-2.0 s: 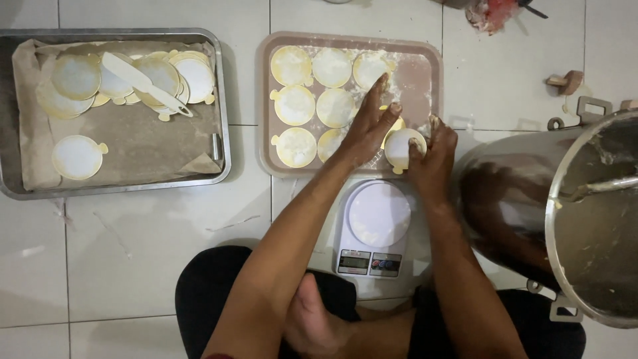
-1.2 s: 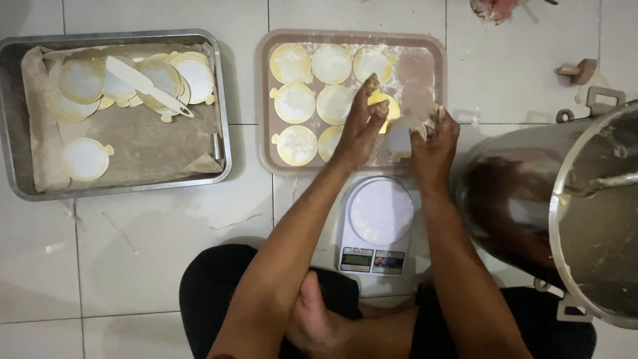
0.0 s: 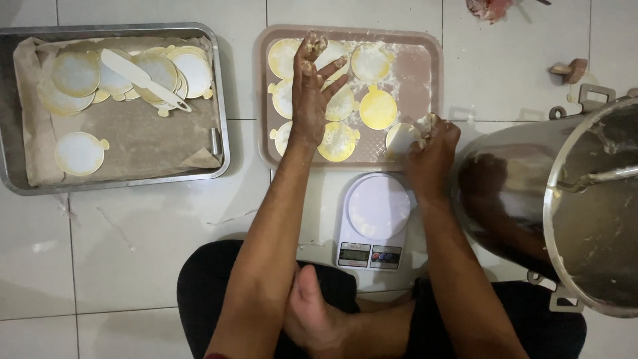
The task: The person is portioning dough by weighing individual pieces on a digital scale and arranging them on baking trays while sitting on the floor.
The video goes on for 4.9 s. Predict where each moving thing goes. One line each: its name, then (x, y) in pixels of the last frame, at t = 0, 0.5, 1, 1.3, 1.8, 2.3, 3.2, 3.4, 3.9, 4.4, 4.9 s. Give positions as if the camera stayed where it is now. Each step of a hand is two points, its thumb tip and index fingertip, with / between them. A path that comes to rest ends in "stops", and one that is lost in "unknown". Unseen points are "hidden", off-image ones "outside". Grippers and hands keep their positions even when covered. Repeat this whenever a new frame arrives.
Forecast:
round gold-rimmed cake board: (403, 142) (394, 140) (386, 139) stops
round gold-rimmed cake board: (191, 75) (191, 75) (163, 66) (179, 71) (268, 52) (411, 71) (400, 68) stops
round gold-rimmed cake board: hidden hidden hidden hidden (150, 93) (150, 93) (150, 93) (150, 93) (137, 81) (139, 86) (234, 65)
white plastic spatula: (144, 80) (144, 80) (112, 76) (107, 85) hidden hidden (95, 102) stops
left hand: (305, 69)/(311, 37) (89, 116)/(100, 77) (67, 117)/(87, 92) (50, 124)/(78, 93) (41, 123)/(70, 94) (39, 103)/(80, 83) (9, 164)/(26, 130) (6, 165)/(20, 134) (0, 166)/(13, 135) (1, 159)/(15, 131) (4, 152)/(25, 119)
right hand: (420, 147)/(431, 119) (367, 138)/(375, 103) (186, 86)/(138, 26) (193, 69)/(155, 18) (296, 58)/(307, 11) (431, 78)/(455, 54) (279, 60)/(271, 17) (171, 92)/(134, 38) (142, 81)/(85, 28) (146, 89)/(103, 37) (252, 74)/(258, 26)

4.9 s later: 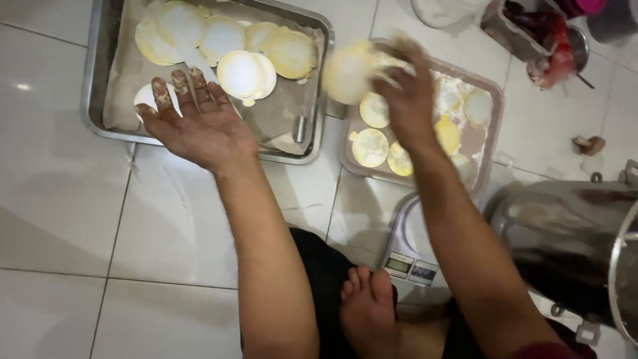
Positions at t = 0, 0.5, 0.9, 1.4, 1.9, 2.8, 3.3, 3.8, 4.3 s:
round gold-rimmed cake board: (460, 168) (460, 168) (460, 168) (460, 168) (460, 168) (461, 181) hidden hidden hidden
round gold-rimmed cake board: (351, 72) (482, 145) (471, 144) (470, 144) (469, 144) (461, 139) stops
round yellow-gold cake board: (447, 136) (447, 136) (447, 136) (447, 136) (447, 136) (447, 136) (438, 142) (433, 133) (429, 127)
left hand: (141, 113)/(157, 81) (181, 101)/(198, 72) (188, 98)/(207, 72) (189, 100)/(209, 76) (190, 104)/(207, 73) (205, 97)/(222, 71) (199, 94)/(219, 65) (199, 97)/(216, 67) (195, 97)/(213, 67)
right hand: (375, 86)/(400, 44) (506, 147)/(532, 131) (496, 146)/(519, 129) (497, 139)/(509, 123) (498, 137)/(503, 119) (466, 184)/(486, 158) (440, 165)/(458, 138) (441, 162)/(450, 132) (427, 142)/(455, 116)

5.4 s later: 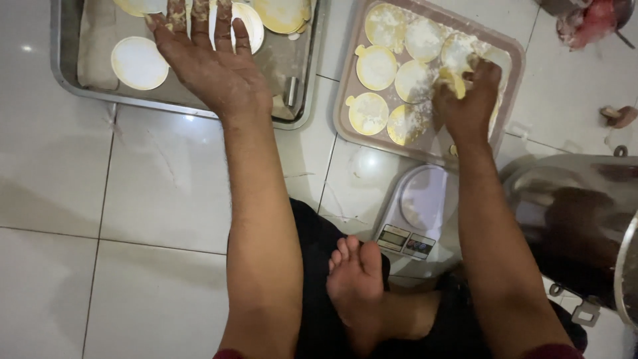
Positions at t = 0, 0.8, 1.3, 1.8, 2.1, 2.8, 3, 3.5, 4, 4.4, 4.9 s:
round gold-rimmed cake board: (237, 29) (213, 24) (307, 32) (441, 137) (440, 129) (437, 123) (436, 125) (429, 116) stops
left hand: (152, 33)/(178, 1) (70, 74)/(87, 39) (232, 25)/(245, 3) (442, 92)/(428, 80) (452, 99)/(434, 88) (455, 100)/(433, 86) (456, 100)/(434, 86) (436, 115)/(441, 98) (432, 174)/(441, 156) (434, 185)/(437, 164) (425, 180)/(429, 161)
right hand: (445, 87)/(470, 60) (210, 37)/outside (328, 31)/outside (466, 131)/(489, 111) (464, 122)/(481, 99) (464, 121)/(478, 96) (463, 124)/(474, 99) (484, 270)/(484, 249) outside (626, 266)/(631, 262) outside

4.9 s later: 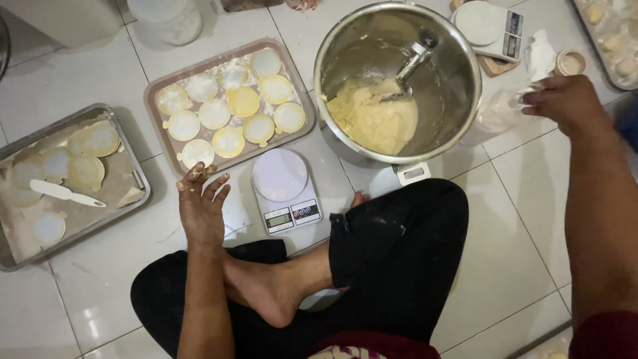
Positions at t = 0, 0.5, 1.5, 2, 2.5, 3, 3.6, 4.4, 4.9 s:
left hand: (178, 183)/(197, 167) (152, 161)/(161, 152) (237, 142)/(237, 134) (245, 147)/(239, 130) (233, 145)/(218, 121) (207, 135)/(195, 119) (130, 131)/(131, 122) stops
right hand: (525, 106)/(531, 96) (484, 80)/(470, 65) (268, 109)/(270, 96) (273, 111)/(277, 100) (276, 119)/(277, 109) (265, 112)/(267, 98) (232, 82)/(226, 71) (253, 37)/(248, 35) (283, 75)/(278, 68)

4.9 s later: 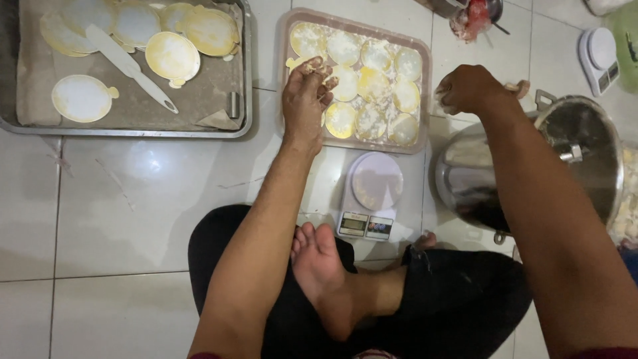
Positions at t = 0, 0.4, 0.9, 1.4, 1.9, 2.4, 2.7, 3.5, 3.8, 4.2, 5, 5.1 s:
left hand: (318, 78)/(320, 62) (314, 78)/(315, 62) (262, 63)/(260, 46) (241, 54)/(238, 34) (253, 60)/(253, 42) (326, 89)/(327, 79) (348, 128)/(347, 118) (323, 153)/(324, 139) (348, 147)/(345, 133) (428, 174)/(430, 166) (347, 162)/(343, 147) (351, 164)/(348, 151)
right hand: (450, 106)/(443, 95) (487, 103)/(483, 86) (472, 54)/(471, 50) (376, 48)/(373, 35) (392, 82)/(390, 67) (599, 179)/(616, 163) (625, 215)/(636, 197) (593, 219)/(596, 212) (585, 222)/(588, 215) (623, 236)/(615, 228) (364, 181)/(358, 161) (366, 184)/(363, 164)

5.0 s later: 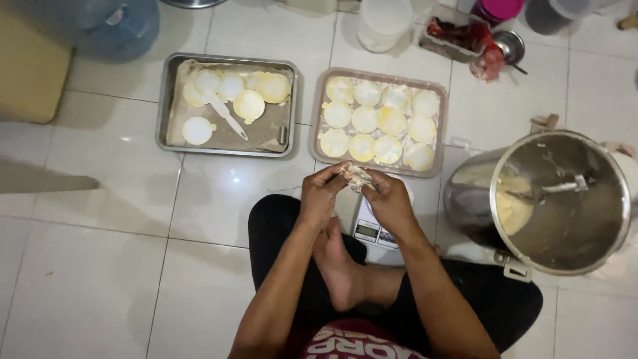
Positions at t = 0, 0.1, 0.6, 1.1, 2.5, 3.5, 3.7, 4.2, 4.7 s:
left hand: (350, 177)/(348, 166) (354, 180)/(353, 169) (411, 205)/(414, 191) (412, 208)/(411, 197) (248, 124)/(246, 120) (230, 120)/(247, 122) (237, 125)/(250, 130) (232, 124)/(239, 121) (235, 122)/(235, 123)
right hand: (362, 193)/(358, 177) (366, 195)/(364, 179) (421, 204)/(416, 198) (417, 220)/(413, 207) (264, 147)/(253, 121) (252, 134)/(253, 125) (263, 132)/(265, 125) (258, 137)/(261, 125) (261, 138)/(258, 126)

